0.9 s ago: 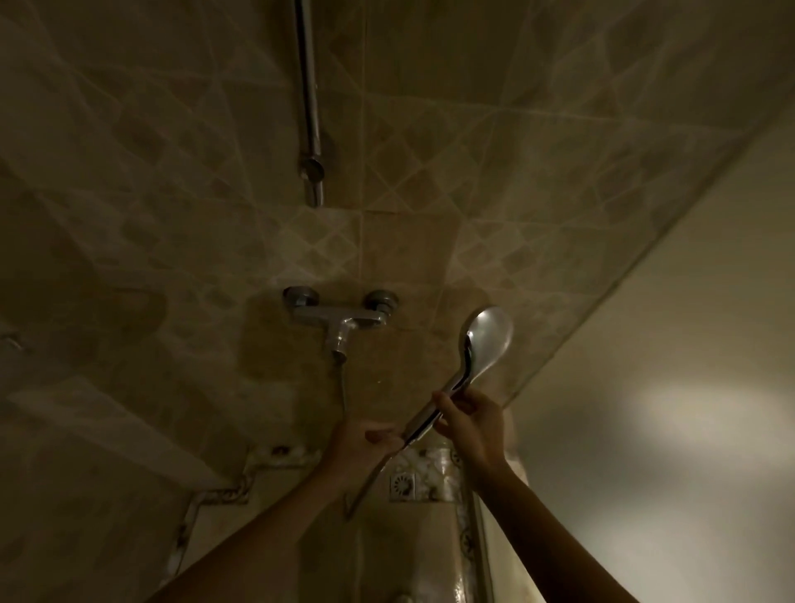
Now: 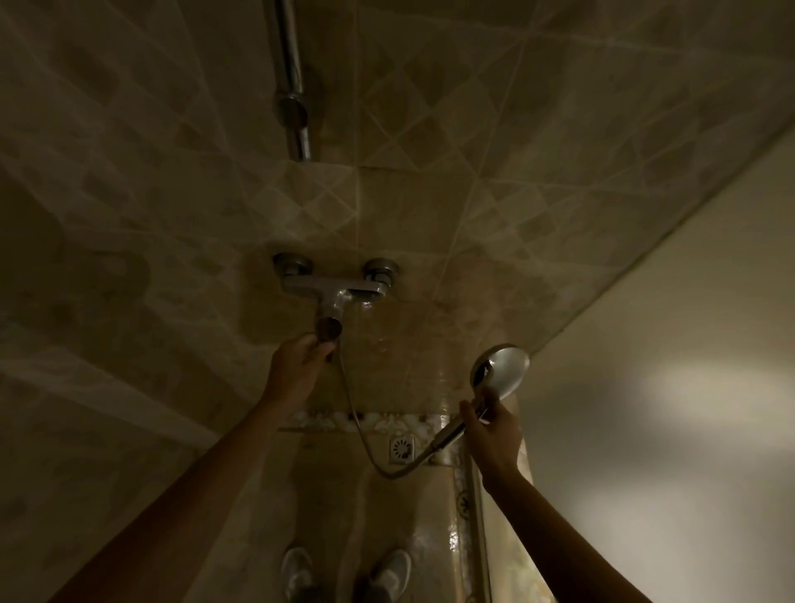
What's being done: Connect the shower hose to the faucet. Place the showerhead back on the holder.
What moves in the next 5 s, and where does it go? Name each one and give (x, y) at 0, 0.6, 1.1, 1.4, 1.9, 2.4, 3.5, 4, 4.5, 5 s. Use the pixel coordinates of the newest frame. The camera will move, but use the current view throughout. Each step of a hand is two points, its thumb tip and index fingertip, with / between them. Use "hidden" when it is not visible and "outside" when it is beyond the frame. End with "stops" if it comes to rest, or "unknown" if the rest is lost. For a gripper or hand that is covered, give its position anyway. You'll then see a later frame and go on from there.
chrome handheld showerhead: (491, 383) (469, 377) (493, 368) (499, 364) (484, 378) (479, 393) (476, 405) (468, 391) (481, 333) (504, 214)
flexible metal shower hose: (378, 470) (377, 482) (365, 456) (367, 432) (374, 453) (367, 467) (377, 458) (370, 461) (363, 459) (393, 450)
left hand: (327, 348)/(322, 362) (325, 346)/(320, 361) (326, 347)/(320, 362) (326, 348)/(320, 366) (326, 349)/(323, 366) (326, 346)/(317, 365) (327, 349)/(320, 359) (328, 356)/(328, 361) (434, 380)/(442, 366) (470, 294)/(489, 271)
right hand: (465, 404)/(471, 391) (445, 394)/(446, 406) (465, 382)/(472, 377) (464, 372)/(472, 374) (457, 392)/(468, 388) (452, 412)/(464, 403) (450, 425)/(456, 415) (444, 412)/(448, 404) (448, 356)/(448, 344) (489, 240)/(481, 221)

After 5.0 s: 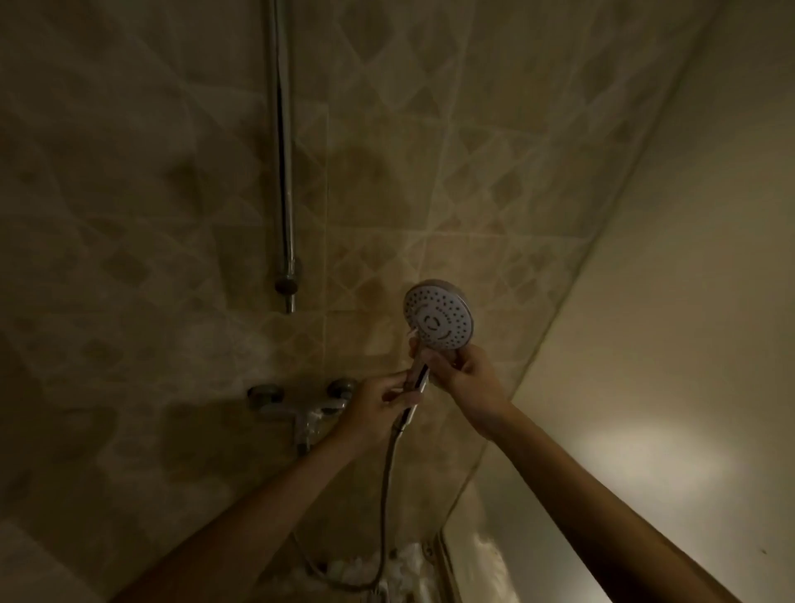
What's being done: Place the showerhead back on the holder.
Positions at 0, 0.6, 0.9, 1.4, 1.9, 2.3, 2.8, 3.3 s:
chrome handheld showerhead: (434, 333) (435, 185) (439, 52) outside outside hidden hidden hidden
flexible metal shower hose: (383, 535) (415, 403) (402, 326) (381, 176) outside outside outside outside
left hand: (421, 392)/(431, 373) (421, 262)/(441, 265) (415, 165)/(423, 124) outside outside outside unknown
right hand: (427, 351)/(420, 340) (427, 245)/(420, 237) (422, 140)/(428, 106) outside outside unknown

